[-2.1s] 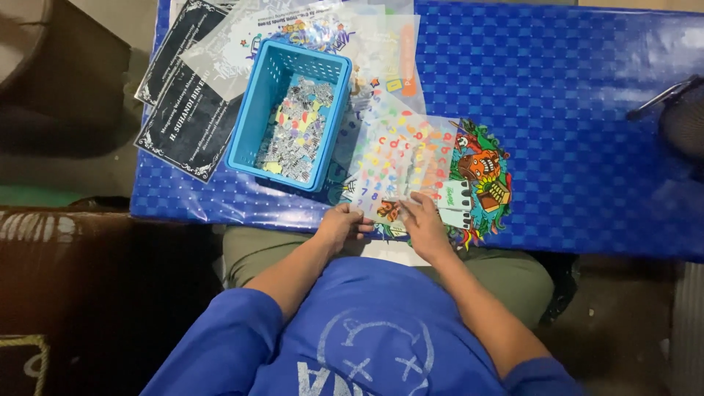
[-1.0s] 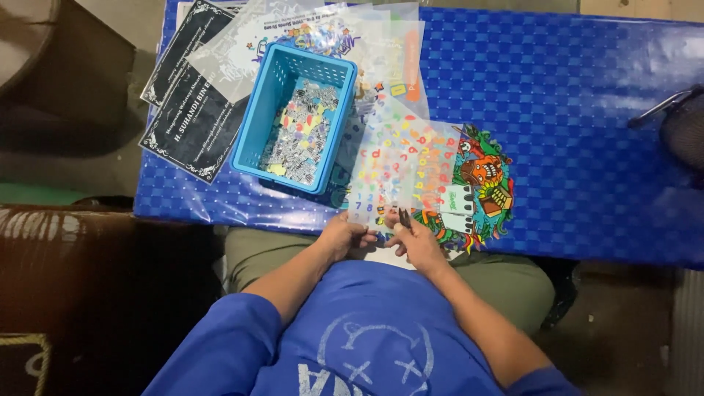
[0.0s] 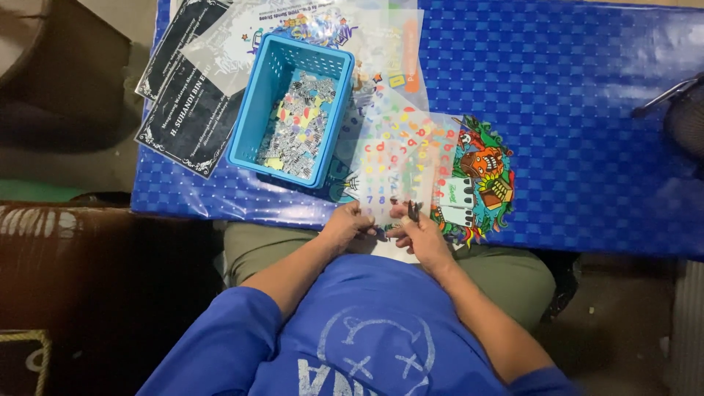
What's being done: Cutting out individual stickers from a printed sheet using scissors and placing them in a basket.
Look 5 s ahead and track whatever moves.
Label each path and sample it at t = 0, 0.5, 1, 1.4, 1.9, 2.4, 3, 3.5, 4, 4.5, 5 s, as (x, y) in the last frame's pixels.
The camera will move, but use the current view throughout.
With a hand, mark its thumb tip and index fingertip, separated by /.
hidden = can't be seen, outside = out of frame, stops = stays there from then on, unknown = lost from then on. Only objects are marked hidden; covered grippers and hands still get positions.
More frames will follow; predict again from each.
small scissors with dark blades: (414, 212) (407, 212) (401, 215) (396, 217) (394, 220) stops
left hand: (377, 219)/(372, 214) (377, 203)/(368, 200) (376, 196)/(372, 188) (376, 200)/(372, 195) (377, 206)/(375, 204) (378, 204)/(379, 207) (373, 204)/(374, 208) (373, 206)/(374, 211) stops
right hand: (403, 217)/(393, 211) (407, 215)/(398, 222) (396, 214)/(391, 219) (397, 219)/(392, 226) (398, 216)/(392, 236) (395, 221)/(388, 234) (394, 222)/(388, 237) (390, 223)/(390, 239) stops

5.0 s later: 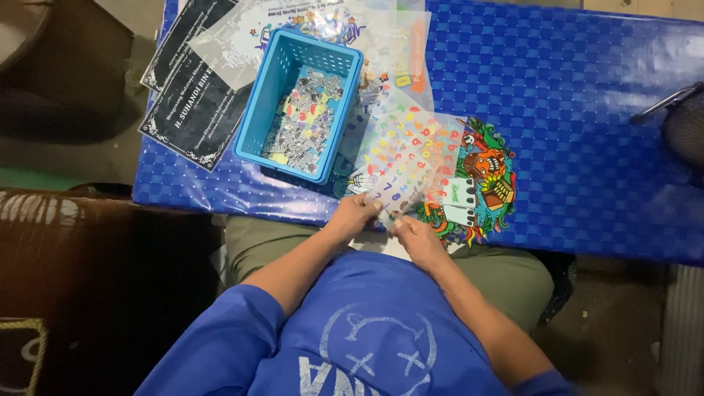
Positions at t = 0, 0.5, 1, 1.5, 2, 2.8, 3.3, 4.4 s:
small scissors with dark blades: (395, 221) (396, 221) (396, 225) (407, 216) (404, 213) (402, 220) (407, 218) (411, 212)
left hand: (379, 208)/(381, 209) (381, 205)/(377, 205) (379, 215)/(375, 211) (387, 205)/(381, 199) (389, 195)/(388, 198) (396, 196)/(390, 202) (398, 203)/(395, 201) (394, 203)/(389, 198)
right hand: (396, 221)/(398, 239) (398, 222)/(396, 238) (396, 226)/(398, 243) (412, 215)/(403, 228) (408, 215)/(397, 234) (412, 214)/(401, 224) (416, 214)/(403, 227) (414, 214)/(409, 232)

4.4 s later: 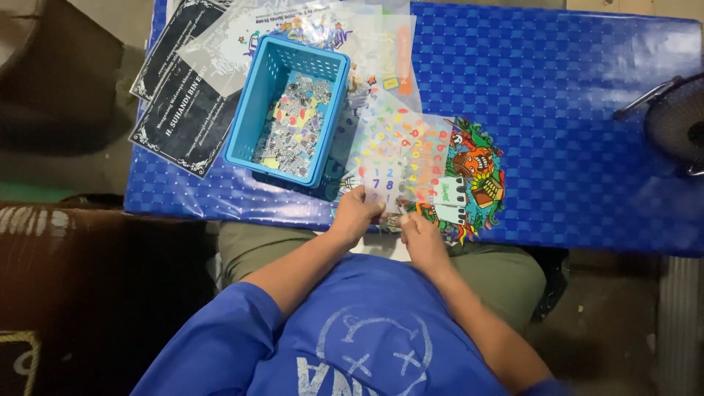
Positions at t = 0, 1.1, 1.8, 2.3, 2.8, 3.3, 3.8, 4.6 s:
left hand: (385, 205)/(381, 200) (390, 211)/(386, 202) (390, 211)/(385, 204) (393, 211)/(386, 210) stops

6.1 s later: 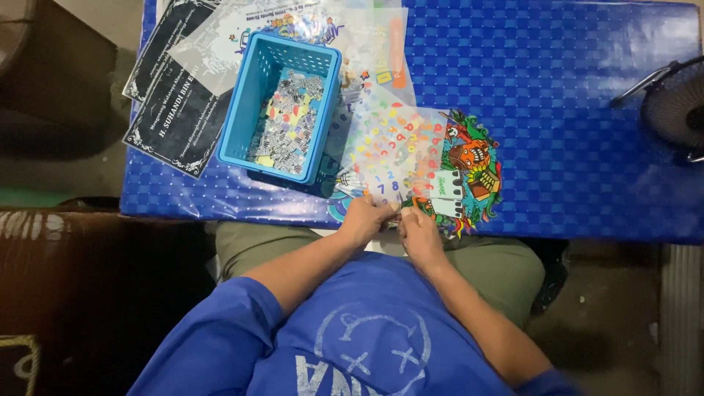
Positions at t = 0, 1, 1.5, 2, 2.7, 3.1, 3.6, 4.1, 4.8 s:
left hand: (395, 207)/(387, 211) (399, 210)/(391, 213) (397, 209)/(390, 214) (393, 208)/(386, 215) (391, 212)/(391, 207) (382, 211)/(383, 204) (379, 207)/(374, 204) (385, 212)/(381, 207) (384, 215)/(381, 209)
right hand: (405, 209)/(404, 233) (407, 207)/(403, 231) (408, 208)/(405, 232) (408, 208)/(405, 232) (409, 211)/(402, 229) (403, 212)/(393, 237) (403, 215)/(389, 230) (402, 211)/(389, 231) (398, 211)/(393, 238)

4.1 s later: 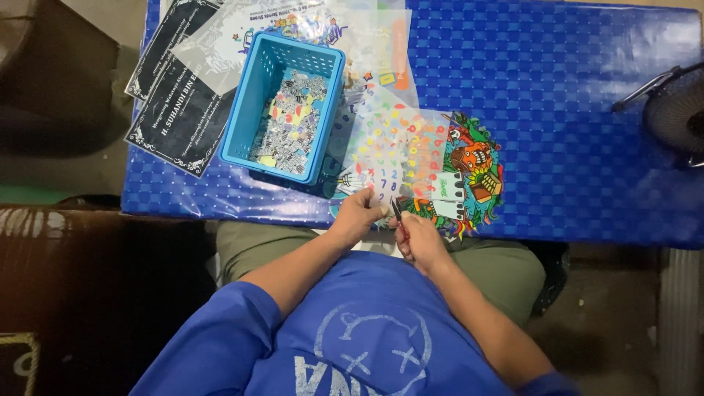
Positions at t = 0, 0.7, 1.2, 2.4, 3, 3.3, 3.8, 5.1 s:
left hand: (386, 212)/(382, 207) (386, 215)/(382, 210) (393, 222)/(390, 216) (390, 219)/(382, 228) (389, 220)/(386, 227) (390, 218)/(385, 226) (392, 216)/(384, 225) (383, 191)/(383, 183)

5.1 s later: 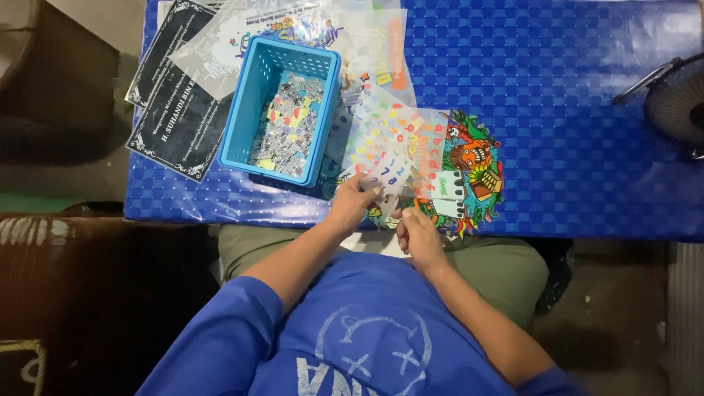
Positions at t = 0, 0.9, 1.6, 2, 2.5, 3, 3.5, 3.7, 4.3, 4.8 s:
small scissors with dark blades: (400, 216) (405, 204) (406, 207) (409, 205) stops
left hand: (383, 191)/(382, 183) (387, 190)/(384, 188) (394, 199)/(394, 201) (396, 201)/(397, 202) (398, 201)/(398, 201) (398, 200)/(397, 204) (399, 203)/(400, 205) (398, 202)/(400, 203) (404, 209)/(402, 208) (403, 209)/(400, 209)
right hand: (406, 210)/(393, 223) (410, 209)/(396, 214) (411, 212)/(397, 218) (410, 211)/(402, 225) (410, 209)/(404, 228) (412, 208)/(407, 229) (414, 208)/(408, 228) stops

